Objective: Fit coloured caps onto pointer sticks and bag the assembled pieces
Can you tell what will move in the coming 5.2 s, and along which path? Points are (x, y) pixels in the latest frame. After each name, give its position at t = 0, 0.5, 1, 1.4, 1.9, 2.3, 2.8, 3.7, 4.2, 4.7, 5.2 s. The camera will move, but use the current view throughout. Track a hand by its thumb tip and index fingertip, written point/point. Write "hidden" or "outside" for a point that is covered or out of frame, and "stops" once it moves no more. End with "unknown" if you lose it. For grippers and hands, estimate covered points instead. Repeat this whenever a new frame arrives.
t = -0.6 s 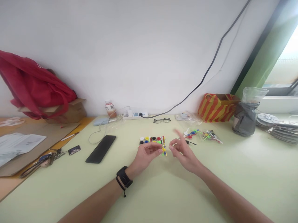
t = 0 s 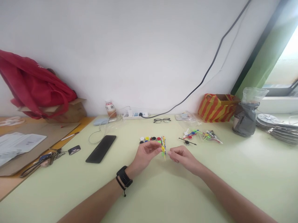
yellow pointer with cap: (163, 149) (164, 150) (163, 150) (165, 151) (178, 139) (177, 149) stops
black pointer with cap: (187, 142) (187, 142) (187, 142) (187, 142) (187, 142) (187, 142) (185, 145) (182, 149) stops
blue pointer with cap: (193, 133) (193, 133) (193, 133) (193, 133) (192, 136) (190, 138) (189, 140) (191, 147) stops
small clear plastic bag: (191, 119) (191, 119) (191, 119) (191, 119) (191, 119) (191, 119) (191, 119) (191, 119) (191, 118) (183, 115) (166, 117)
left hand: (163, 150)/(161, 146) (164, 150)/(163, 147) (163, 149)/(163, 147) (164, 151)/(165, 149) (162, 147)/(164, 152) (164, 148)/(164, 155) (164, 149)/(164, 157) (165, 150)/(165, 157) (162, 137)/(163, 143) (159, 114)/(160, 113) (164, 121)/(163, 126)
right hand: (168, 151)/(179, 163) (168, 153)/(166, 142) (171, 153)/(167, 155) (166, 153)/(166, 154) (179, 143)/(178, 145) (182, 140)/(182, 138) (184, 139)/(183, 137) (186, 137)/(186, 136) (191, 128)/(190, 125) (186, 118)/(186, 115) (171, 120)/(169, 112)

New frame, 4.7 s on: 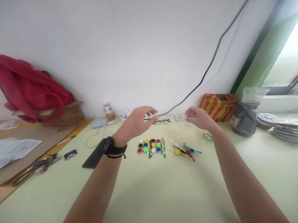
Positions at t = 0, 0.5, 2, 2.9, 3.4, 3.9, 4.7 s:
small clear plastic bag: (183, 116) (165, 121) (159, 127) (160, 122) (161, 125) (160, 125) (162, 127)
left hand: (158, 116)/(159, 115) (163, 123)/(162, 128) (152, 119)/(153, 118) (154, 115)/(154, 114) (157, 119)/(157, 116) (163, 123)/(162, 111) (159, 136)/(161, 116)
right hand: (186, 119)/(186, 116) (170, 122)/(168, 114) (170, 127)/(165, 120) (168, 116)/(171, 121) (172, 122)/(163, 124) (173, 112)/(161, 120) (178, 126)/(182, 127)

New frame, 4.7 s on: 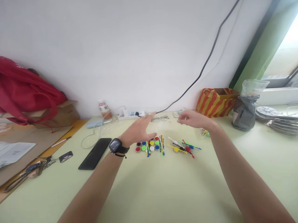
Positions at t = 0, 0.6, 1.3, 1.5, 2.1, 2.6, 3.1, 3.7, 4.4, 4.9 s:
red pointer with cap: (188, 149) (185, 138) (174, 112) (172, 116) (156, 138) (156, 138) (155, 137) (155, 136) (155, 136) (158, 135)
green pointer with cap: (184, 145) (184, 145) (184, 145) (184, 145) (184, 145) (184, 145) (185, 136) (177, 113) (176, 113) (163, 127)
small clear plastic bag: (159, 125) (158, 129) (163, 126) (162, 126) (165, 131) (165, 131) (164, 130) (164, 128) stops
left hand: (157, 135)/(158, 113) (155, 135)/(156, 120) (156, 133)/(161, 122) (155, 132)/(162, 121) (158, 134)/(165, 127) (159, 136)/(165, 130) (156, 132)/(162, 128) (156, 131)/(164, 127) (155, 131)/(163, 127) (159, 135)/(166, 125)
right hand: (177, 123)/(180, 124) (186, 133)/(186, 134) (184, 107)/(184, 106) (181, 112)/(181, 112) (168, 123)/(166, 120) (171, 125)/(169, 124) (183, 136)/(179, 133) (182, 106)/(182, 106) (184, 107)/(183, 107) (171, 120)/(169, 119)

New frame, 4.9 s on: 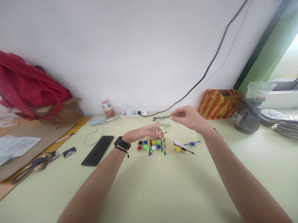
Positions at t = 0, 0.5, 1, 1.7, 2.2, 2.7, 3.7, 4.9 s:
red pointer with cap: (161, 134) (157, 132) (159, 125) (156, 126) (155, 127) (156, 126) (158, 125) (161, 130)
green pointer with cap: (167, 126) (158, 130) (157, 125) (156, 126) (156, 127) (157, 126) (159, 125) (161, 129)
blue pointer with cap: (192, 144) (192, 144) (192, 144) (192, 144) (193, 108) (178, 104) (178, 123) (178, 117)
small clear plastic bag: (166, 126) (163, 125) (162, 122) (163, 122) (164, 125) (165, 124) (167, 123) (168, 121)
left hand: (161, 134)/(168, 125) (158, 128)/(165, 121) (157, 122)/(160, 126) (161, 130)/(160, 129) (161, 133)/(159, 130) unknown
right hand: (173, 120)/(171, 119) (173, 123)/(171, 125) (184, 126)/(183, 126) (189, 143)/(185, 140) (195, 102)/(195, 102) (187, 104)/(185, 105) (186, 115)/(183, 114) (179, 108)/(182, 116)

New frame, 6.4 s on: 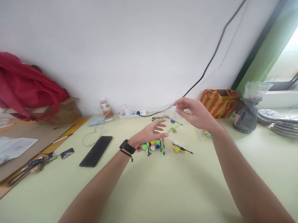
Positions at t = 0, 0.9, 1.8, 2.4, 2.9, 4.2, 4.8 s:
red pointer with cap: (174, 131) (175, 129) (164, 133) (162, 134) (162, 136) (162, 136) (166, 133)
green pointer with cap: (174, 128) (172, 128) (161, 130) (158, 131) hidden hidden (162, 131)
blue pointer with cap: (173, 121) (170, 124) (160, 128) (158, 129) (158, 131) (159, 131) (163, 127)
white pointer with cap: (176, 142) (176, 142) (176, 142) (175, 140) (190, 104) (171, 118) hidden
small clear plastic bag: (170, 120) (171, 119) (162, 118) (161, 121) (162, 123) (164, 122) (166, 119)
left hand: (167, 136)/(168, 121) (157, 122)/(156, 115) (167, 136)/(168, 129) (166, 135)/(165, 130) (167, 136)/(165, 131) (167, 137)/(166, 131) (167, 136)/(167, 127)
right hand: (178, 111)/(175, 109) (176, 112)/(175, 113) (178, 108)/(176, 103) (178, 141)/(174, 140) (190, 106)/(192, 105) (178, 117)/(174, 116) (175, 118)/(174, 121)

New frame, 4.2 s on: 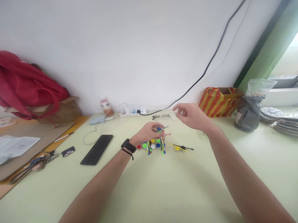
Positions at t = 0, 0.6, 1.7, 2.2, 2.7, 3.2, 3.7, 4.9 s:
yellow pointer with cap: (176, 148) (176, 148) (177, 148) (182, 132) (185, 98) (172, 116) (164, 127) (167, 173)
black pointer with cap: (183, 147) (183, 147) (183, 147) (184, 136) (181, 102) (174, 119) (169, 129) (173, 173)
red pointer with cap: (162, 134) (166, 131) (163, 128) (165, 132) (166, 137) (166, 136) (168, 132) (170, 178)
green pointer with cap: hidden (163, 129) (159, 127) hidden hidden hidden hidden (164, 177)
blue pointer with cap: (159, 129) (163, 126) (158, 124) (159, 128) (160, 132) (161, 132) (159, 129) (159, 174)
white pointer with cap: (171, 116) hidden (163, 124) (165, 129) (166, 133) hidden hidden (168, 188)
small clear plastic bag: (164, 121) (166, 118) (161, 116) (163, 120) (166, 124) (166, 124) (165, 121) (168, 167)
left hand: (168, 135)/(166, 129) (168, 135)/(167, 125) (166, 132)/(165, 121) unknown
right hand: (179, 115)/(175, 114) (175, 117)/(174, 120) (178, 151)/(178, 147) (183, 135)/(184, 133) (188, 99)/(190, 99) (173, 115)/(177, 114) (172, 114)/(173, 115) (175, 155)/(173, 146)

